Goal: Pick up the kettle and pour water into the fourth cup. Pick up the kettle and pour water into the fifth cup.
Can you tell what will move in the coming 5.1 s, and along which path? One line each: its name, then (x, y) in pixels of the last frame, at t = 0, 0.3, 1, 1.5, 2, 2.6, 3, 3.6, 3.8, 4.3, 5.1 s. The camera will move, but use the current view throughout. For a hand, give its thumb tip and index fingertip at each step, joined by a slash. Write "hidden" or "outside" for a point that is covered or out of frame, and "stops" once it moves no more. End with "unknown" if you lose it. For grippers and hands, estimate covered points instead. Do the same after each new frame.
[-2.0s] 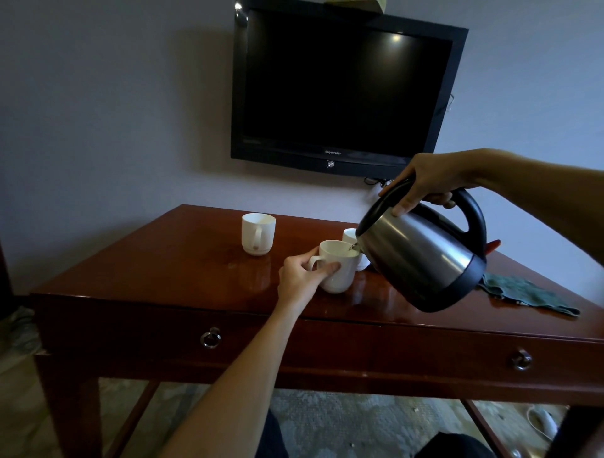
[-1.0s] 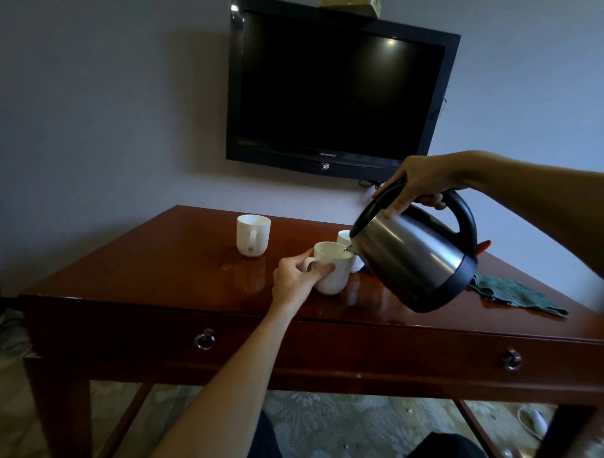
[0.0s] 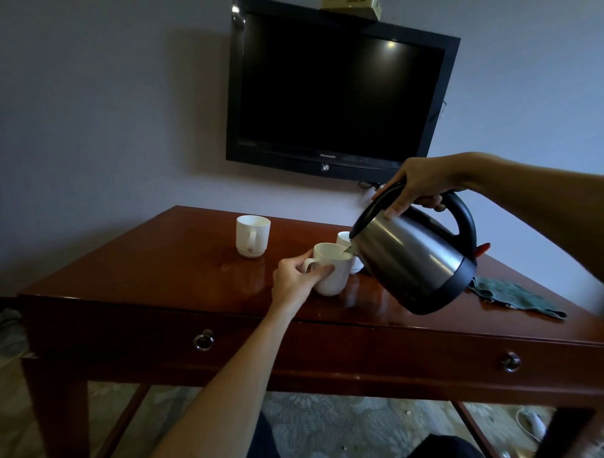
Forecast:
stainless steel kettle with black handle: (412, 252) (413, 252) (413, 250) (413, 249) (412, 247) (412, 247) (410, 254) (409, 270) (408, 274) stops
white ceramic mug: (332, 269) (333, 270) (333, 269) (332, 269) (331, 269) (331, 269) (331, 269) (331, 267) (329, 267) (318, 255) (322, 246)
left hand: (336, 263)/(314, 249) (336, 263)/(314, 249) (337, 262)/(315, 247) (336, 263)/(316, 249) (333, 265)/(316, 249) (334, 265)/(316, 248) (334, 264)/(315, 248) (340, 262)/(309, 243) (339, 262)/(307, 244) (329, 253)/(307, 250) (334, 243)/(305, 244)
right hand: (389, 213)/(379, 205) (389, 214)/(379, 205) (387, 214)/(382, 207) (389, 213)/(374, 201) (392, 213)/(372, 200) (392, 212)/(374, 200) (395, 216)/(378, 202) (430, 239)/(427, 214) (433, 244)/(433, 219) (433, 249)/(434, 221) (438, 249)/(435, 220)

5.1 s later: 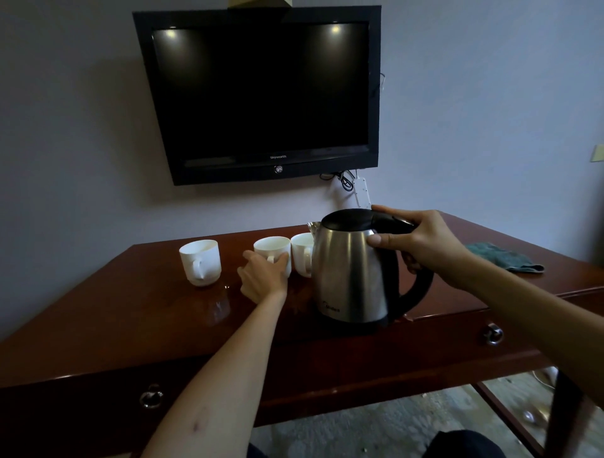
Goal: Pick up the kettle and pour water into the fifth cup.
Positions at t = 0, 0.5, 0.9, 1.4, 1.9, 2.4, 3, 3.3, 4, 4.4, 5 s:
stainless steel kettle with black handle: (356, 271) (353, 271) (351, 272) (350, 272) (354, 272) (357, 264) (355, 258) (354, 253) (351, 249) (347, 249) (346, 246)
white ceramic mug: (201, 263) (201, 263) (201, 262) (205, 275) (254, 288) (288, 286) stops
left hand: (283, 252)/(254, 259) (229, 251)/(204, 250) (211, 261)/(187, 261) (210, 267)/(187, 269) (257, 283)/(235, 273) (285, 286)/(265, 268) (280, 287)/(269, 271) stops
right hand: (372, 240)/(370, 206) (370, 239)/(370, 206) (371, 239)/(369, 205) (371, 240)/(371, 205) (361, 233)/(357, 201) (336, 226)/(321, 205) (324, 216)/(309, 203) (317, 217)/(302, 203) (306, 212)/(298, 201) (301, 214)/(291, 201) (299, 214)/(289, 202)

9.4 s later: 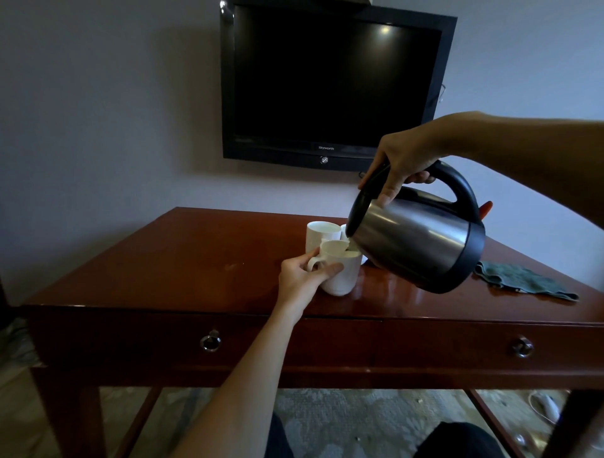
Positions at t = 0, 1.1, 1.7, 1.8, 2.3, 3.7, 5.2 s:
stainless steel kettle with black handle: (416, 236) (420, 234) (420, 228) (422, 227) (424, 224) (422, 217) (419, 217)
right hand: (382, 200)/(365, 190) (385, 198)/(367, 188) (386, 191)/(368, 182) (386, 191)/(368, 182) (388, 188)/(369, 179) (389, 183)/(367, 172) (388, 182)/(365, 170)

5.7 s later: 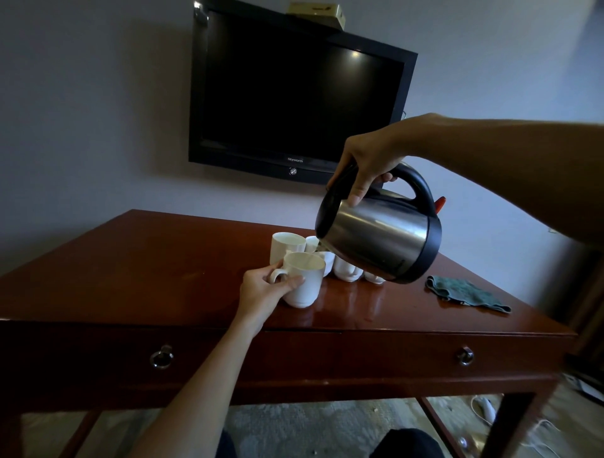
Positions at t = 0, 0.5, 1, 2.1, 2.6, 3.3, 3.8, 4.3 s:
right hand: (350, 200)/(331, 187) (348, 203)/(330, 189) (347, 201)/(327, 188) (346, 201)/(322, 186) (348, 201)/(326, 188) (349, 204)/(327, 191) (349, 206)/(325, 191) (343, 204)/(319, 190)

